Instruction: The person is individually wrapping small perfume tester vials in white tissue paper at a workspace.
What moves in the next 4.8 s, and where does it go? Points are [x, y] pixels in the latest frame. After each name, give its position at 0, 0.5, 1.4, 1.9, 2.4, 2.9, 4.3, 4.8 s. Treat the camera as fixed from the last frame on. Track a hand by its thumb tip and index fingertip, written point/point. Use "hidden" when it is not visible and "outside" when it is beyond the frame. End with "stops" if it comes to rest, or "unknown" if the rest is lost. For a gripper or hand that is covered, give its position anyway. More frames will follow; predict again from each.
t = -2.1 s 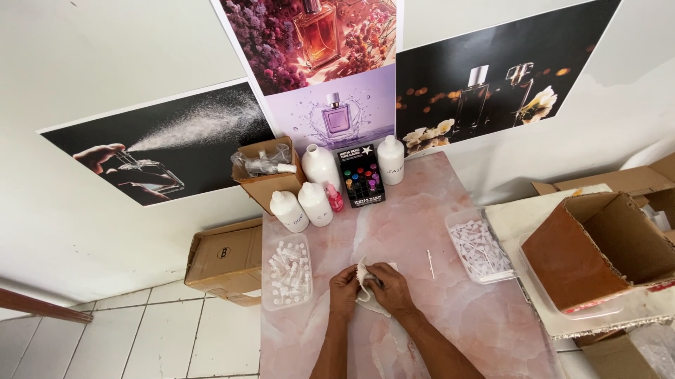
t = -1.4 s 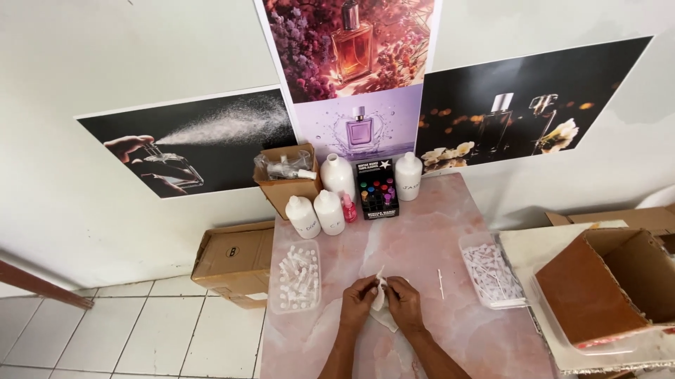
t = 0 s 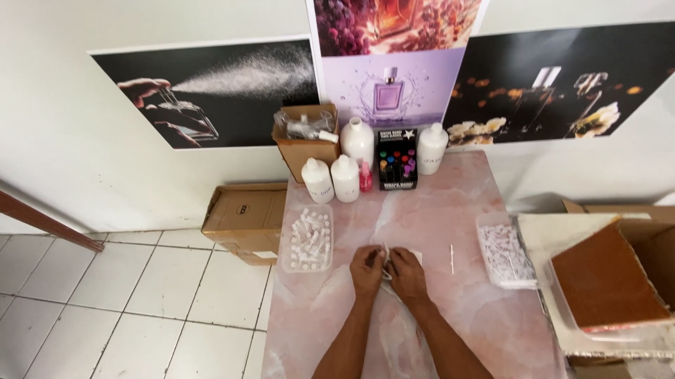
white tissue paper: [387, 268] [402, 264] [410, 272] [406, 274] stops
left hand: [382, 251]/[380, 247] [381, 245]/[378, 237] [385, 252]/[380, 241] [380, 260]/[364, 245] [472, 278]/[493, 260] [490, 275]/[496, 256] [420, 228]/[421, 213] [373, 242]/[374, 234]
right hand: [387, 261]/[387, 252] [385, 281]/[385, 270] [404, 278]/[400, 269] [420, 274]/[418, 268] [505, 253]/[505, 246] [505, 259]/[499, 253] [425, 216]/[421, 213] [392, 237]/[391, 226]

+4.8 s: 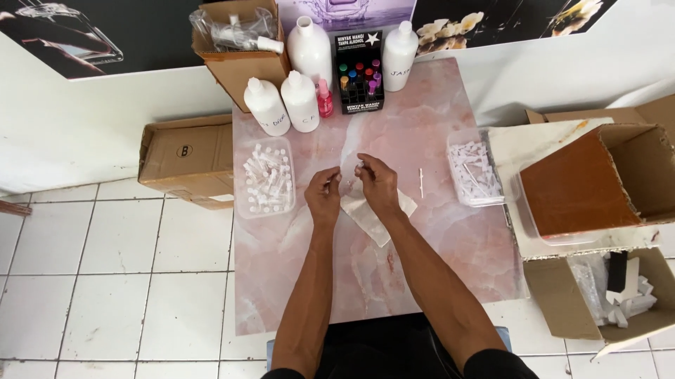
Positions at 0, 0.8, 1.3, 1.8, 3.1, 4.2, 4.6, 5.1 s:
small clear perfume vial: [333, 181] [344, 187] stops
small white vial stopper: [360, 164] [348, 178] [346, 179] [345, 181] hidden hidden hidden hidden
left hand: [337, 176]/[338, 167] [351, 184]/[348, 176] stops
right hand: [359, 168]/[357, 155] [353, 175]/[345, 168] [350, 179]/[340, 179] [345, 187]/[345, 174] [347, 183]/[343, 183] stops

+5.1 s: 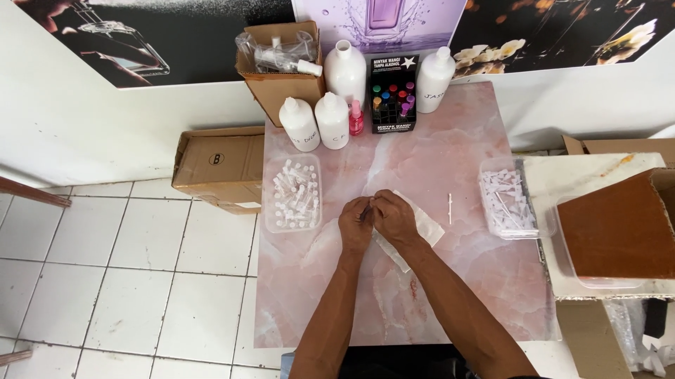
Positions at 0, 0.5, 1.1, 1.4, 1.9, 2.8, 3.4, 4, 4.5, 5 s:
left hand: [374, 206]/[375, 198] [374, 205]/[374, 196] [374, 205]/[375, 196] [374, 209]/[375, 199] [375, 206]/[375, 196] [373, 205]/[369, 194] [371, 206]/[363, 188] [363, 204]/[364, 194] stops
right hand: [374, 202]/[370, 205] [373, 200]/[372, 207] [376, 200]/[374, 207] [375, 202]/[371, 205] [373, 201]/[370, 205] [382, 203]/[377, 189] [376, 213]/[372, 198] [379, 209]/[375, 198] stops

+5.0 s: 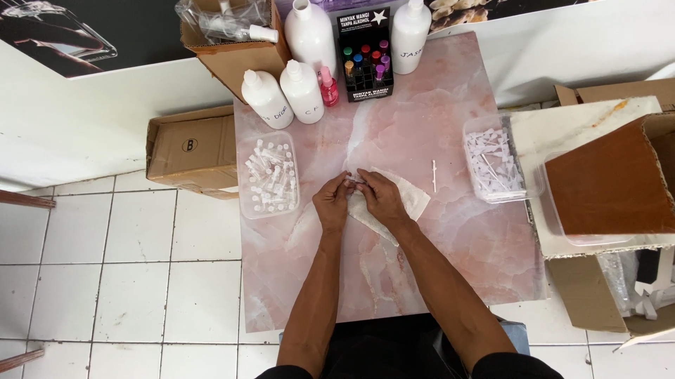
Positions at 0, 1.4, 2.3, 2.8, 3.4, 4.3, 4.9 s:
left hand: [347, 180]/[347, 170] [346, 181]/[341, 167] [274, 170]/[270, 162] [382, 156]/[388, 147] [670, 161]/outside [657, 154]/[648, 162] outside
right hand: [359, 184]/[357, 170] [350, 184]/[349, 173] [279, 179]/[273, 166] [384, 165]/[385, 151] [652, 189]/[652, 192] [612, 188]/[603, 184] outside

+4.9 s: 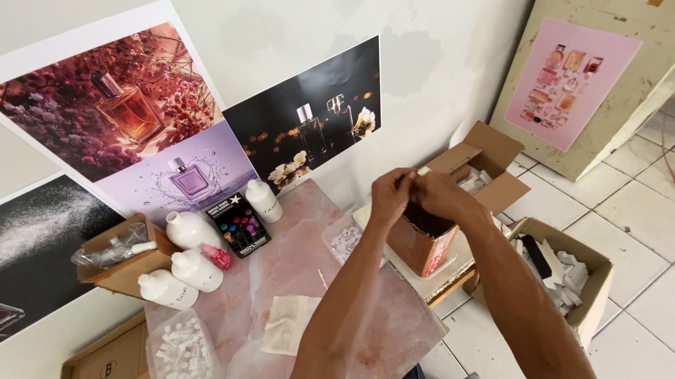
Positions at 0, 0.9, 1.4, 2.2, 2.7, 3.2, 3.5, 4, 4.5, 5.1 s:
small clear perfume vial: hidden [264, 302] [260, 322] [263, 328] hidden hidden hidden hidden hidden hidden
left hand: [412, 174]/[416, 170] [263, 307]/[257, 297] [265, 325]/[256, 316] [270, 322]/[260, 317] [276, 323]/[272, 321] [277, 326]/[273, 327] [276, 328]/[274, 333] [277, 331]/[275, 328] [277, 331]/[273, 324] [271, 329]/[262, 321]
right hand: [416, 197]/[415, 200] [266, 304]/[259, 294] [260, 322]/[252, 308] [283, 302]/[280, 303] [266, 319]/[269, 314] [264, 321]/[265, 320] [265, 324]/[266, 322] [265, 324]/[266, 321] [269, 317]/[267, 315] [271, 325]/[265, 319]

